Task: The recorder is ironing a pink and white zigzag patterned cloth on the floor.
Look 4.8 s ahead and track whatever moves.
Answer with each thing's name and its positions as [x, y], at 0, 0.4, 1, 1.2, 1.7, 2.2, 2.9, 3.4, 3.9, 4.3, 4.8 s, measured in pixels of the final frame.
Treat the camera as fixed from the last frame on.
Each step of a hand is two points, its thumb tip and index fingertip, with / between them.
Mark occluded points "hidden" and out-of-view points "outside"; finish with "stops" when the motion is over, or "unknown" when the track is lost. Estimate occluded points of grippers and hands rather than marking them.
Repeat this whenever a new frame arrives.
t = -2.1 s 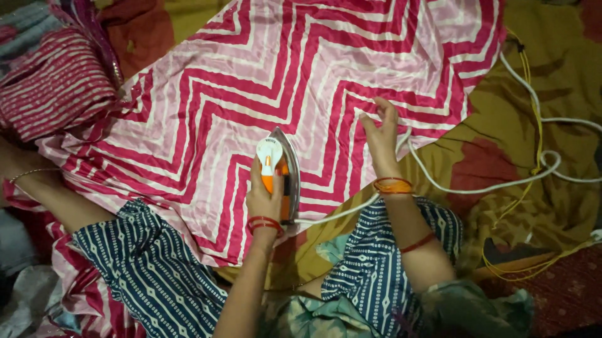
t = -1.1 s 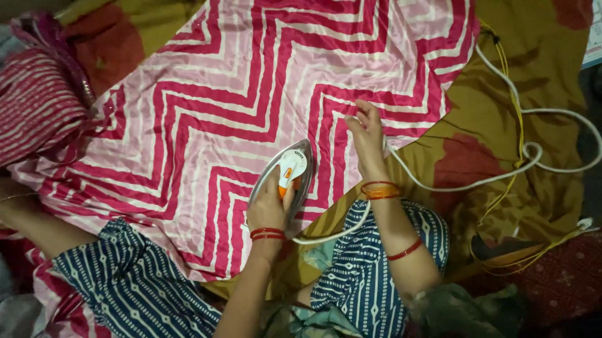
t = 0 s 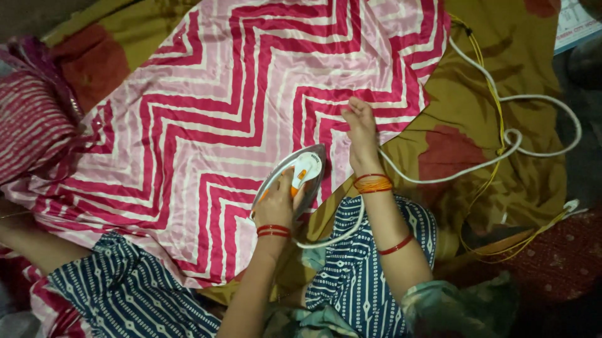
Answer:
orange and white electric iron: [294, 183] [297, 147] [296, 151] [294, 176] [290, 144] [276, 114] [275, 155] [258, 107] [247, 106] [251, 140] [237, 113]
left hand: [302, 185]/[288, 169] [306, 146]/[291, 131] [301, 152]/[287, 136] [300, 180]/[287, 163] [292, 151]/[279, 135] [275, 116]/[260, 107] [272, 152]/[259, 149] [253, 101]/[238, 101] [248, 100]/[233, 104] [253, 137]/[235, 132] [234, 101]/[223, 104]
right hand: [346, 110]/[351, 99] [350, 101]/[354, 91] [355, 101]/[356, 92] [355, 104]/[357, 93] [356, 102]/[357, 93] [349, 98]/[343, 92] [349, 107]/[345, 100] [342, 101]/[336, 97] [337, 107]/[332, 105] [340, 112]/[334, 106] [339, 113]/[334, 109]

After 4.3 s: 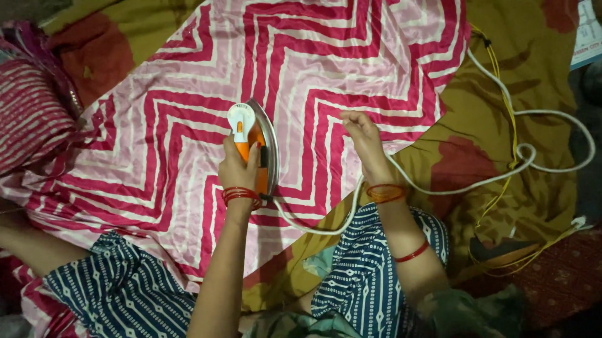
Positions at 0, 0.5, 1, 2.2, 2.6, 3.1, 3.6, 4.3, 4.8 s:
orange and white electric iron: [253, 147] [240, 119] [241, 118] [220, 94] [230, 123] [226, 135] [207, 102] [233, 161] [206, 122]
left hand: [256, 145]/[237, 138] [238, 107]/[225, 109] [236, 114]/[219, 103] [215, 84]/[203, 78] [225, 121]/[207, 111] [220, 131]/[203, 124] [197, 95]/[188, 89] [224, 161]/[216, 154] [198, 117]/[190, 113]
right hand: [346, 122]/[340, 115] [345, 122]/[339, 117] [345, 120]/[339, 114] [339, 127]/[333, 121] [340, 132]/[335, 126] [341, 135]/[338, 128] [337, 133]/[332, 128] [338, 139]/[335, 134] [338, 138]/[335, 130]

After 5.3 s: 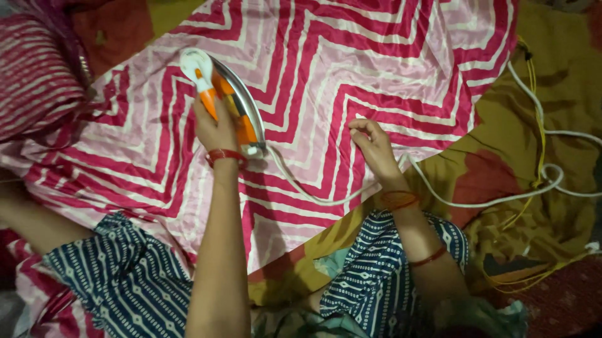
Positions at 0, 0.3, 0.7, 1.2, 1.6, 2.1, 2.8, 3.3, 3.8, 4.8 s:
orange and white electric iron: [224, 103] [236, 145] [229, 129] [206, 92] [221, 144] [215, 139] [199, 119] [216, 159] [190, 122] [203, 156]
left hand: [213, 96]/[198, 87] [230, 141]/[221, 132] [223, 126]/[213, 117] [196, 85]/[186, 79] [215, 142]/[201, 136] [205, 135]/[196, 129] [187, 119]/[177, 111] [205, 158]/[199, 153] [179, 118]/[174, 114] [190, 156]/[180, 151]
right hand: [353, 132]/[349, 125] [351, 133]/[348, 127] [350, 134]/[347, 128] [350, 135]/[347, 128] [348, 136]/[345, 130] [349, 140]/[345, 134] [349, 138]/[345, 132] [344, 139]/[342, 134] stops

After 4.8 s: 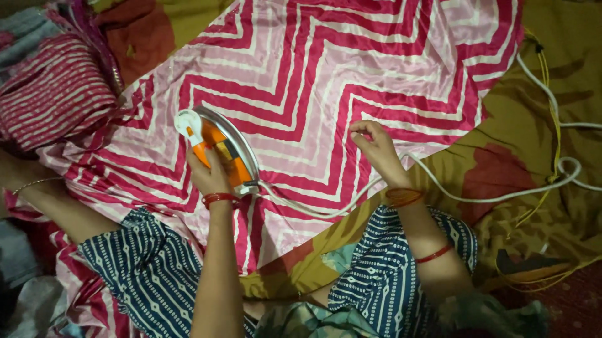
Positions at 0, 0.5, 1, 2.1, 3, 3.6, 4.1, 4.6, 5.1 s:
orange and white electric iron: [218, 149] [194, 118] [204, 129] [204, 115] [239, 139] [230, 113] [235, 111] [252, 127] [247, 98]
left hand: [206, 149]/[198, 145] [180, 113]/[177, 109] [187, 119]/[183, 121] [186, 105]/[183, 108] [223, 132]/[217, 129] [218, 106]/[213, 106] [224, 106]/[215, 101] [242, 122]/[236, 120] [240, 91]/[229, 86]

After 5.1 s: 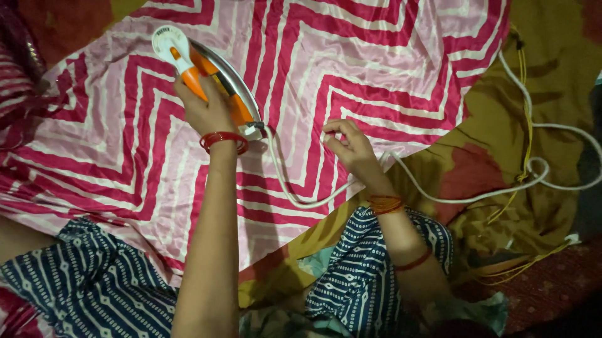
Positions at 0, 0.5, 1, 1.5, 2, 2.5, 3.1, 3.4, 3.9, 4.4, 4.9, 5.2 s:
orange and white electric iron: [210, 84] [213, 85] [225, 100] [223, 75] [239, 107] [224, 123] [216, 102] [249, 182] [244, 199] [235, 203] [229, 211] [230, 199]
left hand: [201, 75]/[186, 68] [206, 76]/[191, 68] [220, 94]/[208, 87] [217, 65]/[204, 58] [242, 101]/[216, 88] [239, 209]/[223, 193] [247, 209]/[227, 190] [210, 221]/[184, 207] [211, 219]/[187, 205] [240, 229]/[206, 207] [247, 230]/[210, 207] [242, 246]/[212, 216]
right hand: [326, 139]/[324, 131] [328, 140]/[326, 132] [324, 140]/[324, 130] [322, 139]/[321, 130] [331, 129]/[327, 123] [238, 143]/[247, 118] [205, 89]/[214, 69] [232, 175]/[251, 152] [233, 194]/[251, 171] [222, 195]/[241, 180] [219, 205]/[237, 190] [216, 192]/[237, 175]

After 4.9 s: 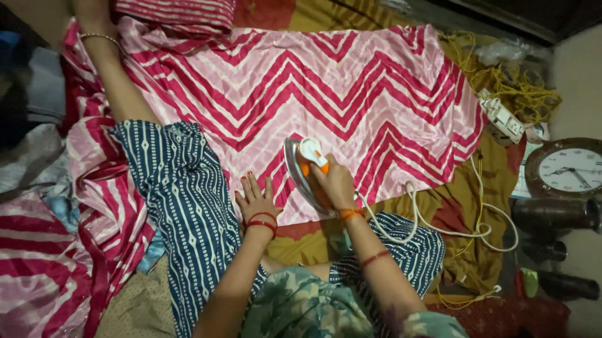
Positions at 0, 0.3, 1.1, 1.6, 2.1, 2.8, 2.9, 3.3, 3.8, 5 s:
orange and white electric iron: [311, 175] [313, 167] [303, 177] [299, 189] [294, 168] [295, 162] [302, 168] [305, 182] [326, 164] [342, 175]
left hand: [282, 208]/[267, 175] [275, 219]/[269, 181] [272, 218]/[265, 183] [261, 202]/[258, 176] [272, 212]/[259, 177] [280, 212]/[266, 180] [282, 206]/[271, 176] [287, 207]/[277, 176] [285, 206]/[282, 176] [293, 207]/[286, 179]
right hand: [311, 165]/[324, 163] [312, 156]/[326, 154] [301, 169]/[312, 158] [302, 192]/[308, 175] [292, 163]/[304, 149] [293, 156]/[305, 149] [298, 163]/[309, 152] [308, 182]/[317, 170] [326, 154]/[339, 146] [345, 169]/[355, 167]

